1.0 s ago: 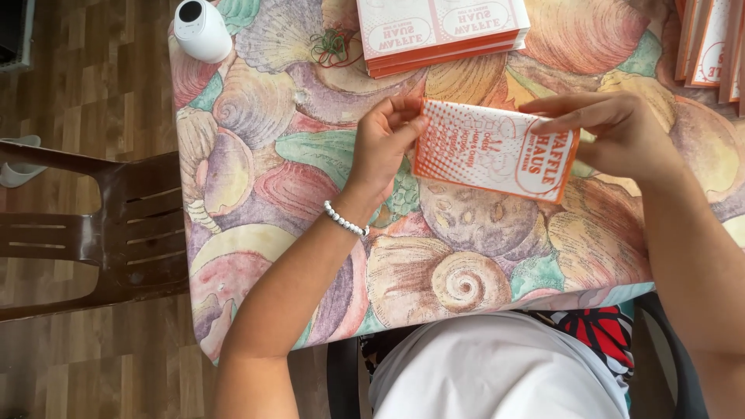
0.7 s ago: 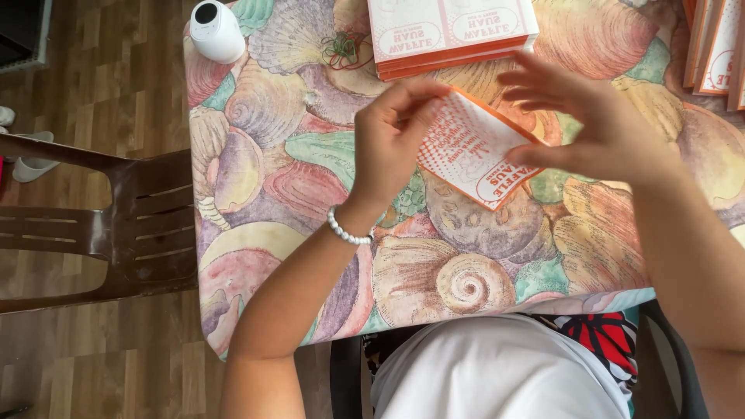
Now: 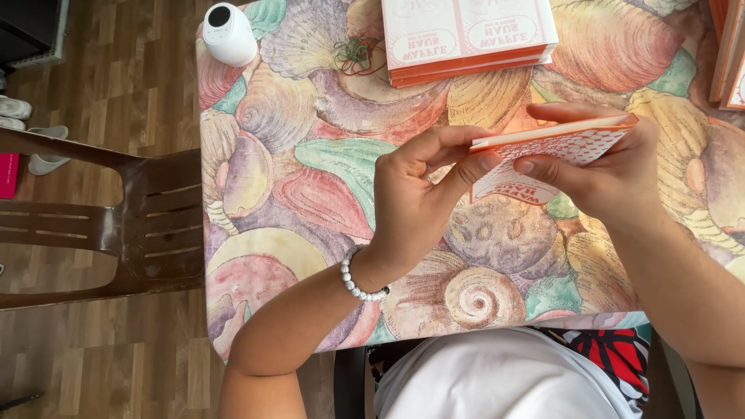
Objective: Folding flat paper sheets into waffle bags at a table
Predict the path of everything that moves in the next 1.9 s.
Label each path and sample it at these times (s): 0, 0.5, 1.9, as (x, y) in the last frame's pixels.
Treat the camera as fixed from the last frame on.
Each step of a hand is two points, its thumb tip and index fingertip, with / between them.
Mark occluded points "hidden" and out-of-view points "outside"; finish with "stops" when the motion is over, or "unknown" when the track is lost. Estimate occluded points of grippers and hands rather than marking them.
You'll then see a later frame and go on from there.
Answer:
orange and white paper waffle bag: (541, 155) (532, 164) (483, 188)
left hand: (494, 158)/(487, 140) (489, 162)/(484, 144) (473, 160)/(466, 155)
right hand: (520, 168)/(534, 111) (513, 176)/(518, 134) (513, 219)/(529, 188)

